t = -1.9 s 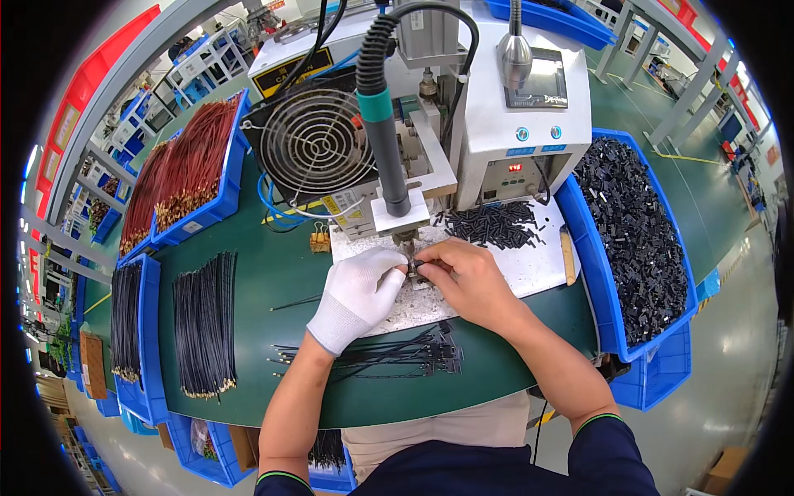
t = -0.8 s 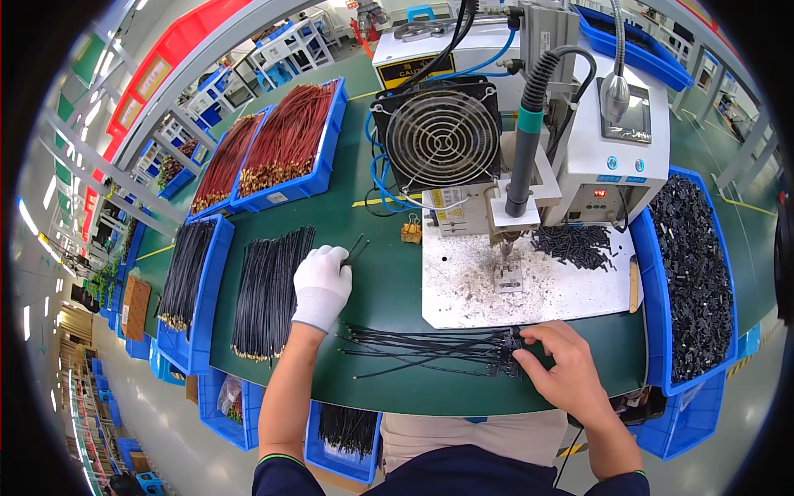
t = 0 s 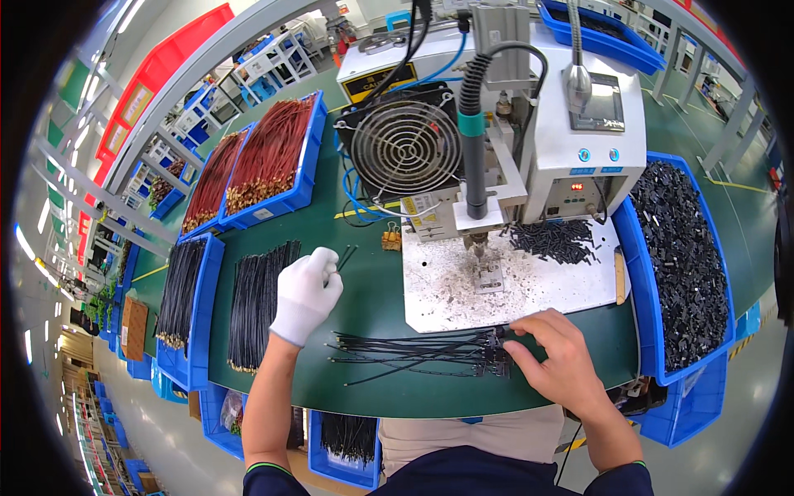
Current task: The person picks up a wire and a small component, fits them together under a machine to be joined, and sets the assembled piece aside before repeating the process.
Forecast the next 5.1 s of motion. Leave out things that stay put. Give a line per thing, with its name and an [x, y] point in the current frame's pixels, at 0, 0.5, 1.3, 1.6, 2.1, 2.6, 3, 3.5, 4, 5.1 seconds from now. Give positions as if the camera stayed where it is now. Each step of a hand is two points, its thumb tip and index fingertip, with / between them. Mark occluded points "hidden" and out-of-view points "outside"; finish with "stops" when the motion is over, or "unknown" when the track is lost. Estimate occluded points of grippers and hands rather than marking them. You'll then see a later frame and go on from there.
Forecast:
thin black wire: [341, 258] [444, 321] [369, 306] [375, 303] [380, 300] [381, 300] [388, 302] [377, 308] [374, 309] [380, 282]
left hand: [330, 274]/[331, 263] [432, 328]/[439, 314] [445, 293]/[445, 288] [451, 291]/[451, 285] [461, 302]/[459, 298] [462, 306]/[460, 304] [470, 309]/[474, 295] [453, 306]/[455, 296] [454, 302]/[453, 296] [454, 273]/[455, 266]
right hand: [509, 346]/[513, 328] [466, 324]/[467, 311] [541, 261]/[543, 258] [546, 260]/[549, 262] [489, 309]/[488, 287] [490, 306]/[489, 285] [488, 309]/[486, 284] [665, 263]/[665, 262] [670, 266]/[674, 274] [486, 275]/[482, 262]

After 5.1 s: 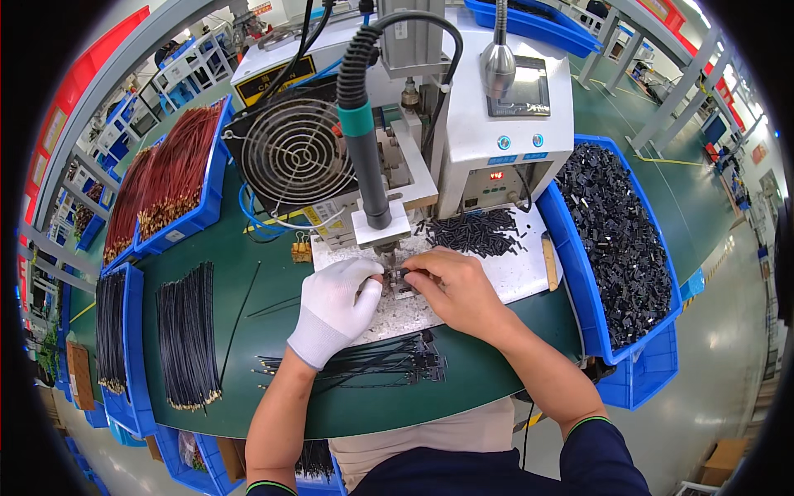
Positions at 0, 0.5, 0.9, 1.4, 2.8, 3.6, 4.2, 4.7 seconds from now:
thin black wire: [295, 299] [297, 296] [298, 296] [298, 294] [288, 308] [338, 353] hidden hidden
thin black wire: [237, 321] [237, 321] [237, 321] [237, 321] [237, 321] [308, 319] [374, 315] [382, 324]
small flat black component: [402, 274] [396, 274] [396, 274] [397, 274] [405, 277] [422, 347] hidden hidden
left hand: [372, 281]/[373, 273] [374, 280]/[375, 275] [376, 282]/[377, 277] [375, 281]/[376, 278] [367, 293]/[367, 278] [251, 297]/[252, 281] [346, 330]/[355, 314] [383, 331]/[384, 321]
right hand: [406, 278]/[401, 265] [405, 281]/[402, 272] [405, 280]/[401, 272] [402, 280]/[400, 268] [409, 285]/[408, 274] [421, 362]/[425, 342] [387, 320]/[389, 310] [395, 327]/[397, 320]

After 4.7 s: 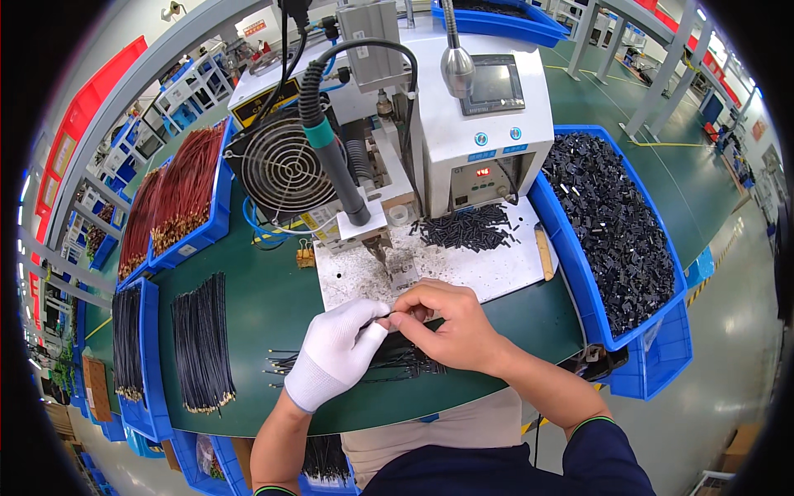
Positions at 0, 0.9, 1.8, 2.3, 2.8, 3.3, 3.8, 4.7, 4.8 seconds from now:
thin black wire: [380, 317] [294, 335] [298, 319] [307, 319] [301, 326] [300, 327] [297, 324] [294, 300] [295, 298]
left hand: [381, 324]/[382, 315] [374, 304]/[373, 302] [385, 323]/[385, 320] [393, 319]/[395, 311] [380, 321]/[380, 313] [382, 317]/[382, 306] [378, 314]/[382, 305] [371, 284]/[371, 278] [371, 283]/[372, 277]
right hand: [392, 320]/[394, 313] [515, 240]/[519, 243] [414, 316]/[416, 305] [410, 318]/[410, 302] [577, 235]/[574, 229] [595, 224]/[590, 222] [475, 326]/[474, 312] [411, 283]/[407, 269] [409, 281]/[404, 268]

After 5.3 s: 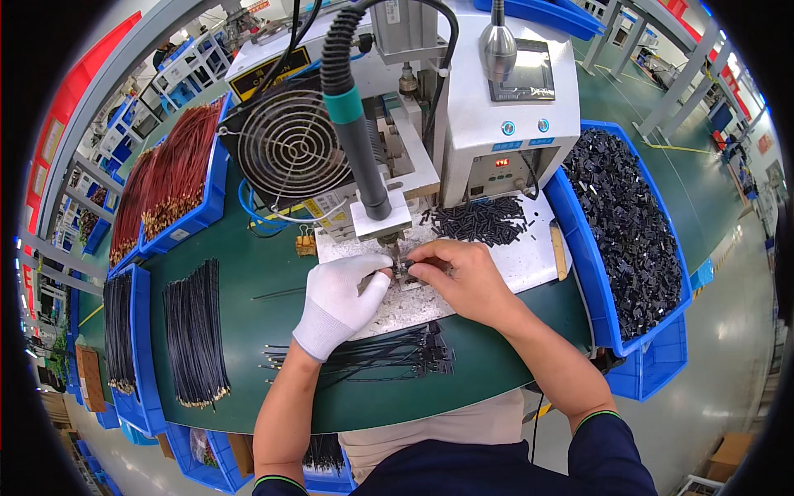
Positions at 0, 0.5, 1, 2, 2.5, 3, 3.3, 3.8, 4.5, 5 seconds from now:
thin black wire: [299, 290] [299, 288] [298, 287] [298, 287] [300, 287] [371, 310] hidden hidden hidden hidden
bundle of black wires with end pieces: [373, 353] [373, 353] [373, 353] [373, 353] [373, 353] [373, 353] [362, 367] [360, 395] [371, 430] [301, 477]
small flat black component: [404, 265] [402, 264] [401, 263] [402, 266] [403, 265] [424, 303] hidden hidden hidden hidden
left hand: [381, 275]/[382, 265] [382, 275]/[384, 265] [382, 274]/[383, 266] [381, 274]/[384, 265] [382, 273]/[381, 264] [357, 319]/[364, 305] [354, 373]/[347, 354] [375, 389]/[366, 362] [371, 427]/[376, 412] [295, 465]/[304, 471]
right hand: [412, 270]/[408, 258] [408, 272]/[406, 261] [408, 272]/[406, 261] [407, 272]/[406, 262] [407, 272]/[406, 262] [425, 312]/[424, 295] [453, 347]/[458, 326] [429, 369]/[438, 335] [452, 363]/[451, 338] [464, 351]/[460, 334]

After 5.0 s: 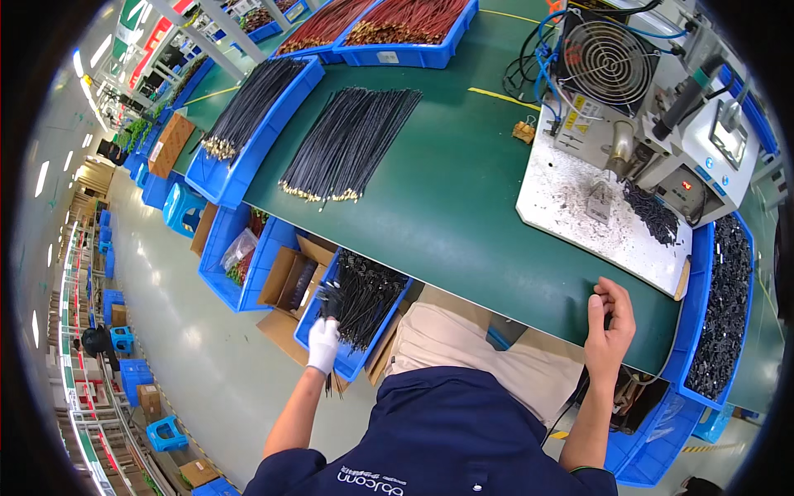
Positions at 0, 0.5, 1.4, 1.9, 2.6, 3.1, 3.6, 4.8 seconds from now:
bundle of black wires with end pieces: [329, 332] [348, 308] [374, 311] stops
bunch of black gold-tipped wires: [370, 141] [370, 141] [370, 141] [375, 125] [419, 140] [406, 161] stops
thin black wire: hidden hidden hidden hidden [455, 145] [475, 140] [534, 227] [560, 234]
left hand: [329, 319]/[333, 329] [371, 308]/[361, 299] [379, 165]/[375, 166] [402, 150]/[376, 122] [438, 172]/[426, 158] [451, 162]/[452, 162] [497, 225]/[508, 221] [577, 247]/[572, 250]
right hand: [591, 298]/[596, 282] [592, 297]/[597, 284] [582, 305]/[592, 288] [577, 308]/[589, 289] [574, 309]/[588, 291] [573, 310]/[588, 291] [569, 270]/[578, 250] [583, 254]/[583, 247]

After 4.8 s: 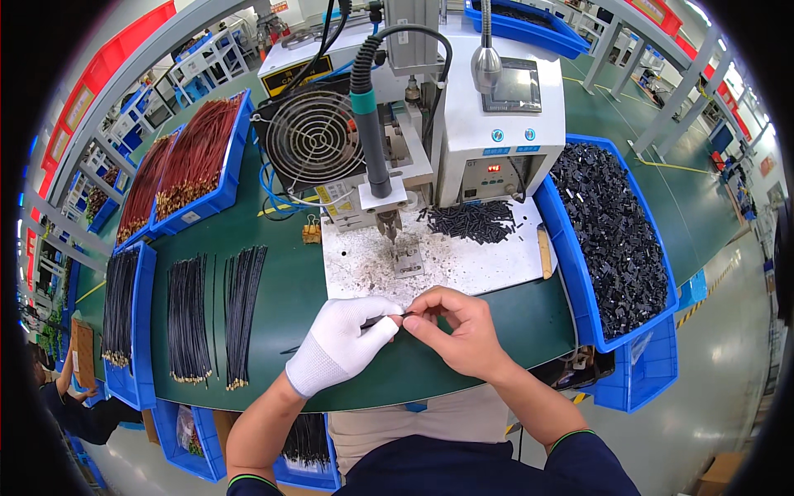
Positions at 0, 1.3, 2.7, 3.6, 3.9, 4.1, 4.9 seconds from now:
thin black wire: [370, 322] [310, 312] [312, 310] [300, 312] [290, 312] [294, 287] [307, 279]
small flat black component: hidden hidden hidden hidden hidden [449, 266] [401, 255]
left hand: [392, 323]/[394, 323] [386, 299]/[387, 293] [393, 301]/[391, 290] [379, 295]/[379, 288] [367, 278]/[366, 275] [369, 265]/[367, 260] [380, 261]/[379, 258]
right hand: [404, 323]/[403, 314] [484, 245]/[486, 237] [404, 296]/[404, 287] [591, 247]/[592, 241] [550, 265]/[547, 248] [455, 275]/[449, 258] [405, 262]/[402, 251]

